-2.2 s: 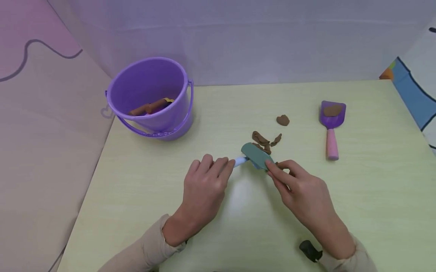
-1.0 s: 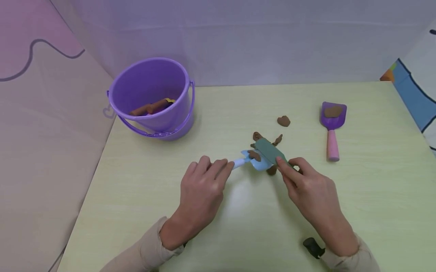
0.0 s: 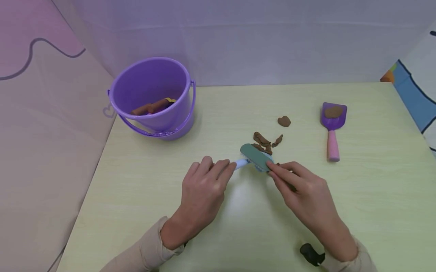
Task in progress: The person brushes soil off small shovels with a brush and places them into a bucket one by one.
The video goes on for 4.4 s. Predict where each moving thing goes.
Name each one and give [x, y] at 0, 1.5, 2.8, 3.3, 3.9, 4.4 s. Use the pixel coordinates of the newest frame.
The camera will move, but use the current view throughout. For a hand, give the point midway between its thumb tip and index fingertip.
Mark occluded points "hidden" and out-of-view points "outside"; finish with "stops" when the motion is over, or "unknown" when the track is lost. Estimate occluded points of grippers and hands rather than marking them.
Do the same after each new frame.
green cleaning brush: [266, 163] [274, 158] [278, 157] [276, 155] [271, 159] [274, 157]
right hand: [268, 171] [276, 169] [280, 166] [278, 166] [271, 169] [277, 169]

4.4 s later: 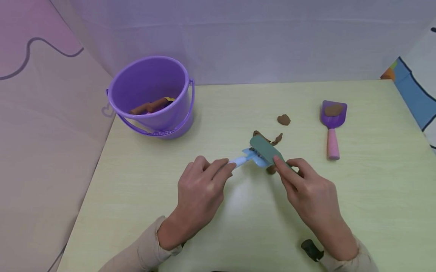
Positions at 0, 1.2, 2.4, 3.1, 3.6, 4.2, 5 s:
green cleaning brush: [274, 156] [289, 151] [289, 151] [271, 160] [273, 158] [276, 156] [288, 154]
left hand: [231, 165] [228, 166] [225, 165] [225, 165] [223, 165] stops
right hand: [276, 169] [289, 161] [290, 161] [274, 170] [275, 168] [279, 167] [290, 163]

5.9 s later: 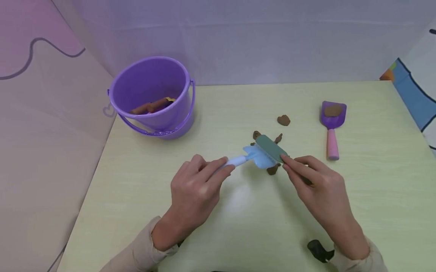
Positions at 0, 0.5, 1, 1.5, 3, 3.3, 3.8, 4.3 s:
light blue toy shovel: [245, 159] [246, 160] [245, 160] [244, 158] [235, 152] [234, 152] [234, 152] hidden
left hand: [227, 165] [229, 165] [226, 165] [223, 165] [215, 158] stops

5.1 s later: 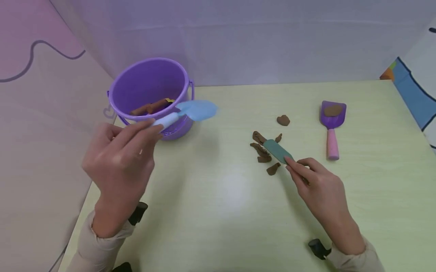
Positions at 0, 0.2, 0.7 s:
light blue toy shovel: [178, 115] [156, 97] [143, 84]
left hand: [155, 124] [132, 106] [126, 86]

